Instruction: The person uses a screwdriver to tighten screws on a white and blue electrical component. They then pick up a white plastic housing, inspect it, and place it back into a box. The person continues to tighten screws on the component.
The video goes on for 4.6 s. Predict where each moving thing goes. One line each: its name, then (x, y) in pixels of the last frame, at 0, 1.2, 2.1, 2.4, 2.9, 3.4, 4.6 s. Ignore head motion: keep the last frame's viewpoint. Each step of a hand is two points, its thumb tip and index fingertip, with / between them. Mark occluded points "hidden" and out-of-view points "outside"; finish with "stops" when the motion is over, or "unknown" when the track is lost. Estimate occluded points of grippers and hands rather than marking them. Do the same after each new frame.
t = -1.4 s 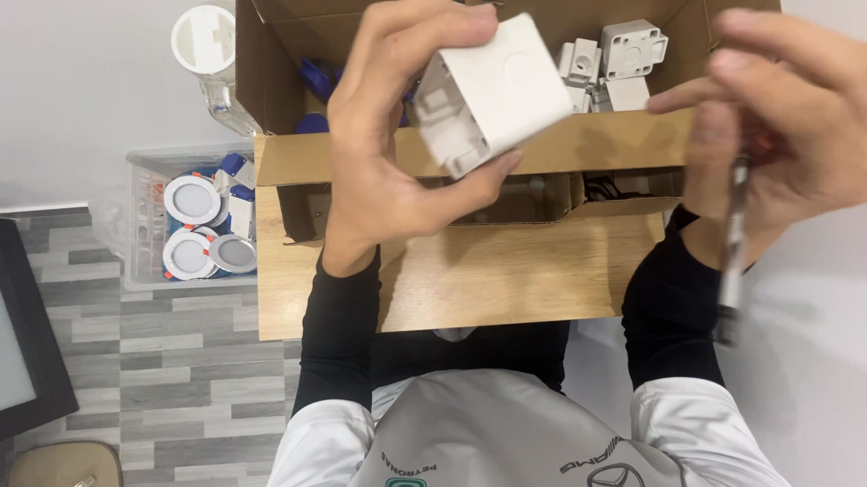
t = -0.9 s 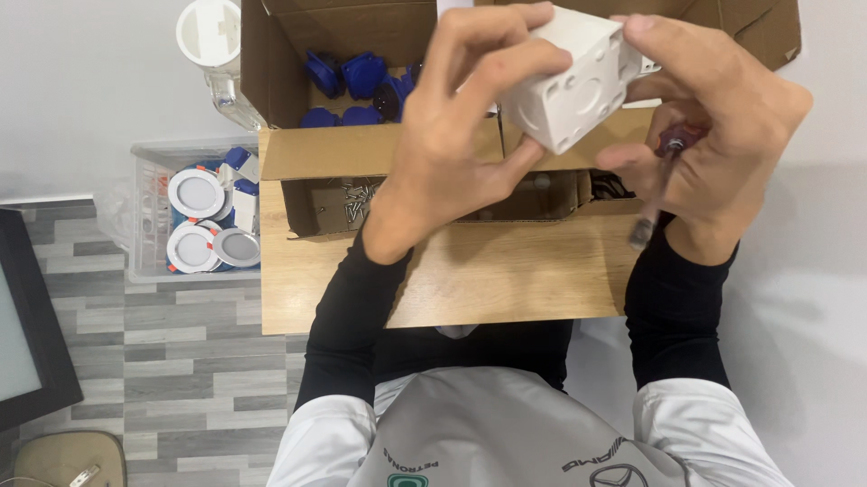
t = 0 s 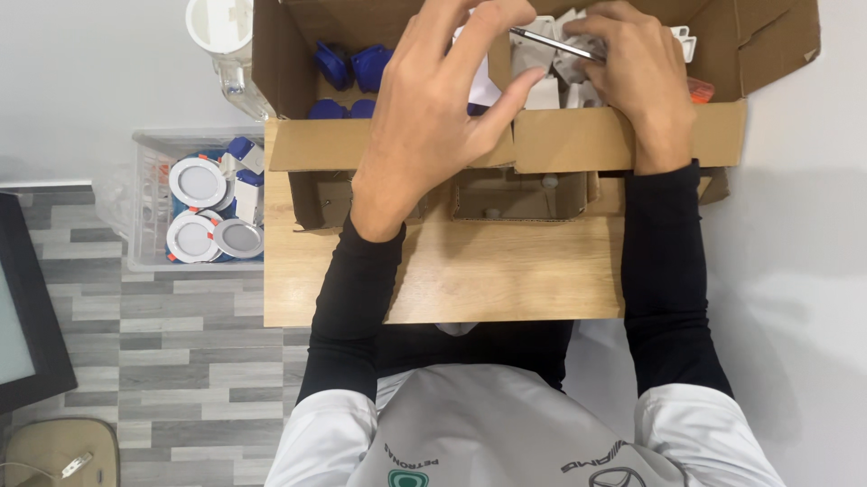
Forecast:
orange-handled screwdriver: (596, 57) (586, 95) (574, 242) (577, 241) (585, 255) (564, 261) (583, 275)
white and blue electrical socket: hidden hidden (238, 184) (244, 192) (256, 187) (195, 224) (470, 318)
left hand: (538, 60)/(522, 21) (264, 165)/(250, 146) (254, 198)/(228, 191) (263, 200)/(227, 191) (271, 192)/(237, 178) (195, 226)/(174, 223) (479, 332)/(479, 305)
right hand: (581, 67)/(570, 33) (588, 104)/(569, 91) (553, 233)/(546, 239) (561, 232)/(548, 238) (560, 254)/(559, 247) (538, 263)/(538, 259) (468, 329)/(477, 285)

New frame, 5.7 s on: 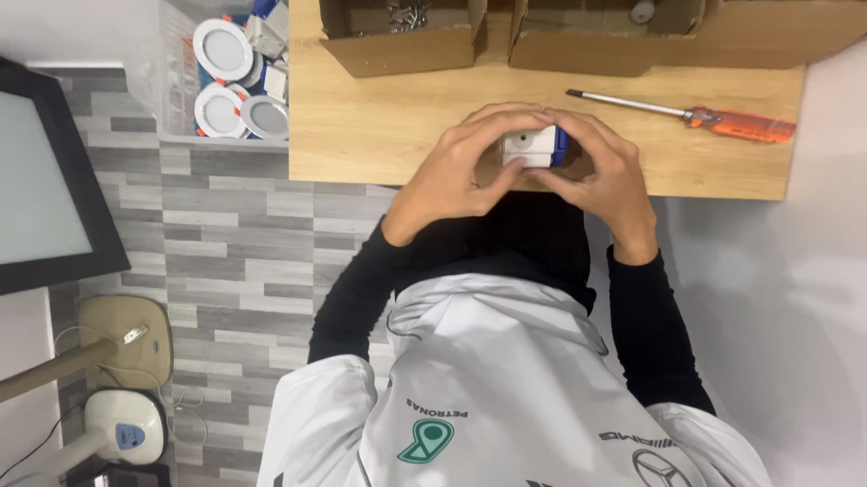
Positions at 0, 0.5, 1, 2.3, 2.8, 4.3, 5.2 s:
orange-handled screwdriver: (684, 114) (684, 114) (684, 114) (684, 114) (684, 114) (665, 202) (648, 201)
left hand: (526, 159)/(547, 122) (552, 167)/(544, 124) (541, 150)/(552, 129) (548, 130)/(551, 109) (576, 46)/(571, 22) (539, 163)/(554, 131) (533, 169)/(556, 130)
right hand: (528, 166)/(548, 113) (532, 161)/(547, 112) (521, 167)/(549, 114) (520, 172)/(548, 115) (520, 172)/(548, 117) (729, 225)/(732, 213) (697, 222)/(702, 213)

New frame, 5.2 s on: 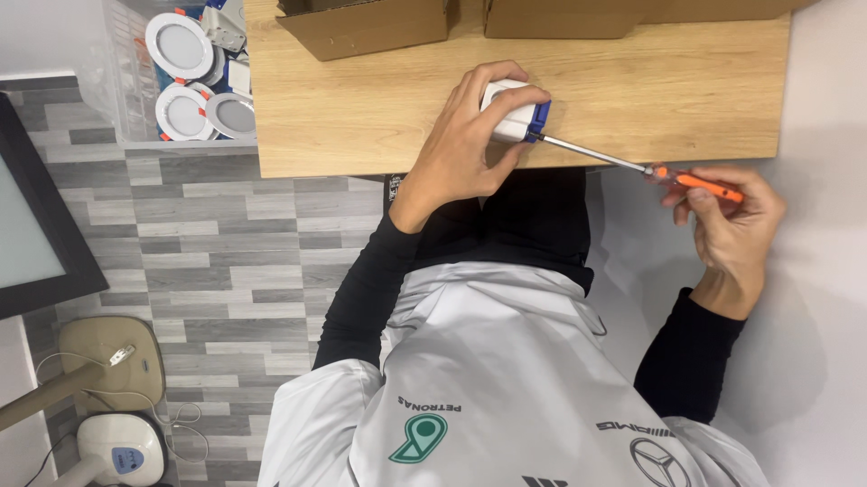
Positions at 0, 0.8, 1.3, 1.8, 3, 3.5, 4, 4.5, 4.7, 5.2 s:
right hand: (695, 186)/(699, 176) (690, 190)/(699, 182) (696, 183)/(697, 176) (711, 169)/(692, 175) (715, 169)/(695, 172) (704, 187)/(705, 166) (693, 198)/(719, 184) (701, 196)/(716, 187) (699, 196)/(723, 173) (692, 192)/(712, 187)

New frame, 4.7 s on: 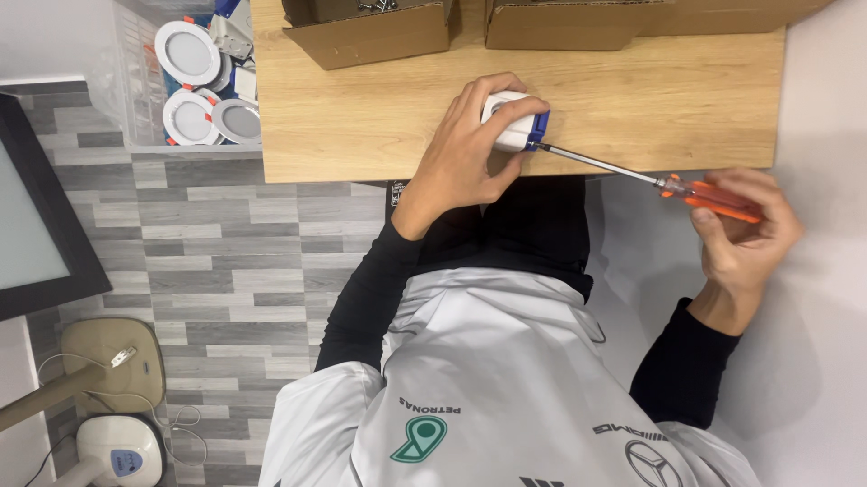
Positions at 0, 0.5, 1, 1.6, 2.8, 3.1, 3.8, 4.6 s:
orange-handled screwdriver: (656, 181) (653, 184) (655, 181) (653, 180) (665, 181) (685, 178) (693, 164) (670, 183)
small metal screw: (535, 145) (534, 144) (535, 143) (534, 144) (542, 144) (476, 50) hidden hidden
left hand: (522, 152)/(544, 107) (529, 151)/(543, 107) (528, 150)/(544, 107) (528, 152)/(545, 107) (543, 147)/(545, 136) (482, 56)/(468, 41) (544, 141)/(531, 74) (537, 168)/(533, 127)
right hand: (698, 206)/(722, 183) (692, 202)/(711, 197) (703, 196)/(716, 188) (694, 205)/(711, 197) (702, 208)/(728, 215) (720, 208)/(745, 217) (744, 198)/(765, 191) (743, 205)/(754, 198)

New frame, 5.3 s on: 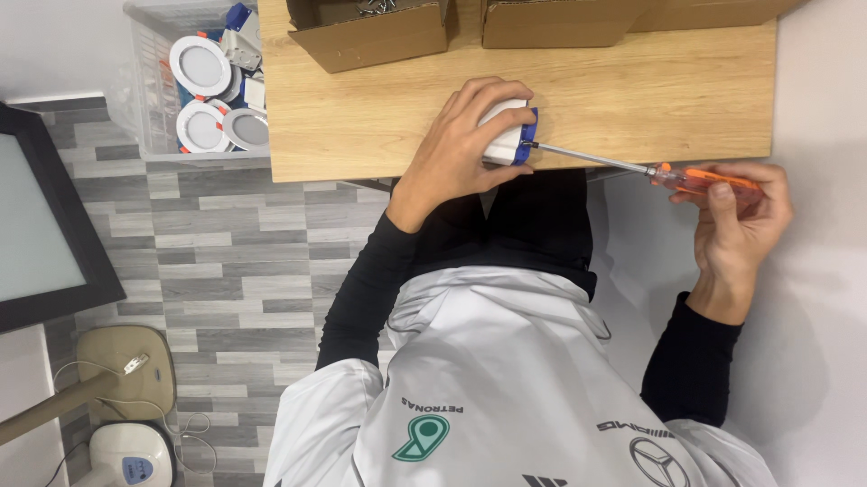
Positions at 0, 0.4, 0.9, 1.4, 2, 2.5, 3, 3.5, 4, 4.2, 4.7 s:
left hand: (534, 168)/(530, 123) (534, 171)/(532, 123) (532, 170)/(533, 123) (533, 170)/(533, 122) (534, 170)/(534, 121) (532, 170)/(533, 123) (533, 169)/(533, 121) (533, 170)/(532, 122) (541, 171)/(535, 122) (525, 150)/(534, 122) (517, 153)/(530, 122)
right hand: (717, 182)/(722, 173) (701, 185)/(705, 177) (694, 183)/(694, 162) (677, 199)/(703, 188) (684, 193)/(708, 185) (691, 188)/(698, 183) (700, 179)/(700, 175) (706, 172)/(694, 177) (722, 171)/(694, 178) (698, 183)/(706, 180) (712, 168)/(696, 174)

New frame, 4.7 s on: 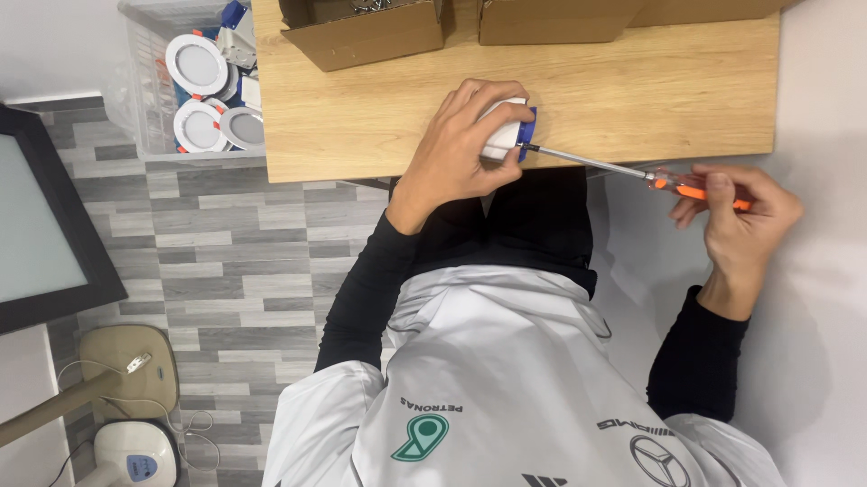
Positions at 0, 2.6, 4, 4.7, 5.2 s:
orange-handled screwdriver: (645, 174) (635, 65) (635, 63) (638, 62) (669, 87)
right hand: (713, 166)/(697, 172) (685, 70)/(698, 66) (683, 70)/(696, 63) (679, 84)/(705, 62) (723, 108)/(748, 90)

